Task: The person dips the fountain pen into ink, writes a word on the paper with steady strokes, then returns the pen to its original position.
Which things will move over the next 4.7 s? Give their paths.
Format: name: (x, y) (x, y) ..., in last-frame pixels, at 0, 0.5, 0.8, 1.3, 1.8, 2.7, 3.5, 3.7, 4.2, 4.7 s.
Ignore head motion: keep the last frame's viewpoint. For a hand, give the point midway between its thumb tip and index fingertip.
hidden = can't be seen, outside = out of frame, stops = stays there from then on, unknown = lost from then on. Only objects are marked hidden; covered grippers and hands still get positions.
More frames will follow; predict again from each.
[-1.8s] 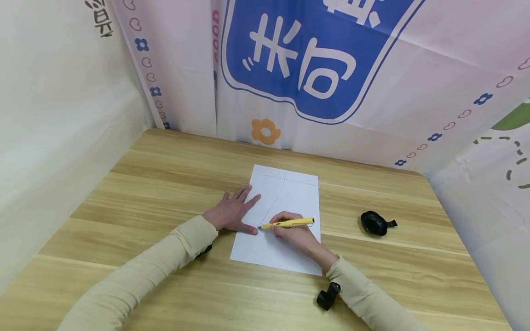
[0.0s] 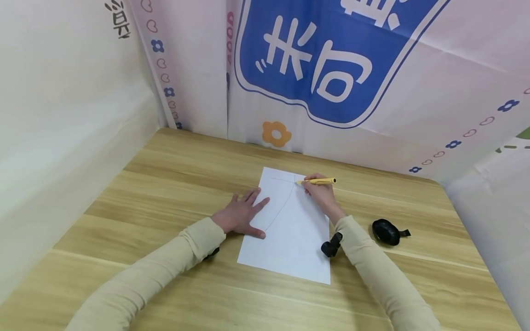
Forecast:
yellow fountain pen: (316, 181) (316, 182) (316, 183) (318, 186) (321, 188) (324, 195) (329, 203) (331, 205) (333, 209) (336, 214)
right hand: (295, 182) (295, 182) (295, 183) (297, 185) (299, 188) (302, 194) (306, 201) (307, 203) (309, 207) (312, 211)

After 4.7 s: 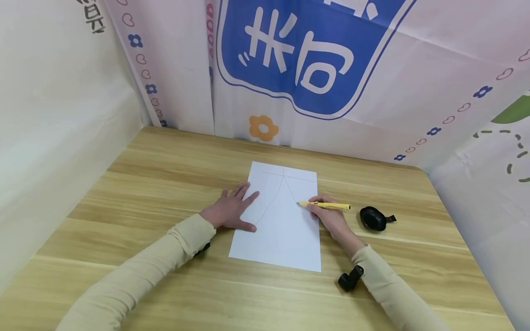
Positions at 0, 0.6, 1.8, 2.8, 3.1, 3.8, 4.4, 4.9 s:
yellow fountain pen: (324, 205) (328, 210) (336, 221) (342, 227) (344, 229) (347, 233) (350, 236) (352, 237)
right hand: (301, 204) (304, 209) (310, 218) (316, 225) (317, 227) (320, 231) (323, 233) (325, 234)

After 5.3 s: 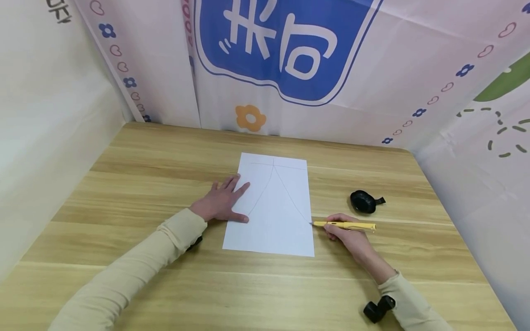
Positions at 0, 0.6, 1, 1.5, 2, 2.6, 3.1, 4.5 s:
yellow fountain pen: (344, 224) (345, 225) (350, 220) (363, 220) (371, 227) (375, 230) (382, 227) (388, 218)
right hand: (317, 223) (318, 223) (323, 215) (335, 212) (348, 214) (365, 211) (375, 213) (376, 209)

